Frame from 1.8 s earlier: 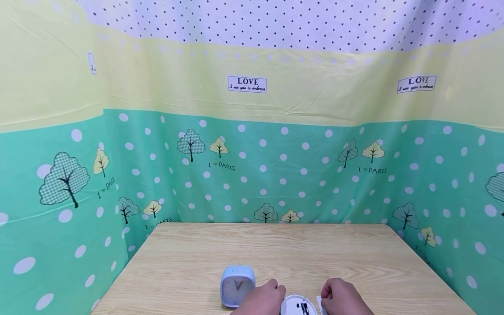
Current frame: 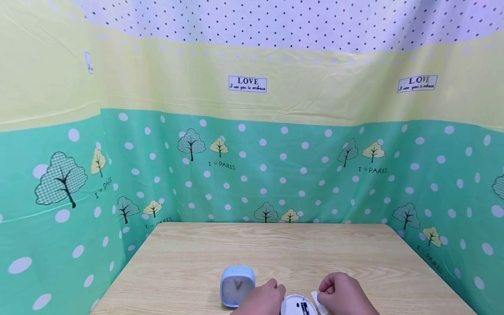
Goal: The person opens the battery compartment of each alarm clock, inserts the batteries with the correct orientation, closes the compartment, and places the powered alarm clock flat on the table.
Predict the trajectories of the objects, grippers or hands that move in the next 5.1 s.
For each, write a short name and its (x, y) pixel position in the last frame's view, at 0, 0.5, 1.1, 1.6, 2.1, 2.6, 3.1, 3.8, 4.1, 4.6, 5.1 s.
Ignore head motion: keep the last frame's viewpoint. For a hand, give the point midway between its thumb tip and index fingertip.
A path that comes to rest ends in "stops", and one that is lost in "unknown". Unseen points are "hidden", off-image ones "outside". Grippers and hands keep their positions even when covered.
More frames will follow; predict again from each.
white battery cover: (317, 300) (310, 302) (306, 305) stops
right hand: (319, 299) (314, 302) (309, 306) (308, 309) (308, 310) outside outside (308, 313) stops

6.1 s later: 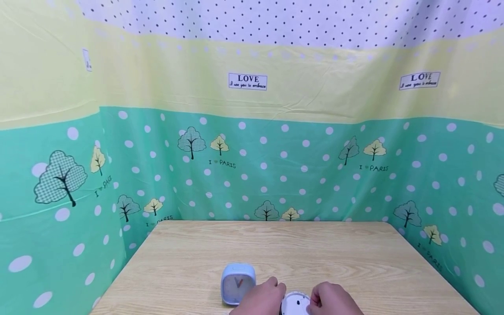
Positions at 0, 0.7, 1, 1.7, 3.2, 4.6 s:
black twin-bell alarm clock with white back: (297, 305) (297, 305) (297, 305) (297, 305) (298, 303) (295, 294)
left hand: (284, 313) (284, 312) (283, 312) (284, 313) outside (293, 272)
right hand: (307, 314) (305, 310) (306, 311) (306, 311) (308, 299) (314, 300)

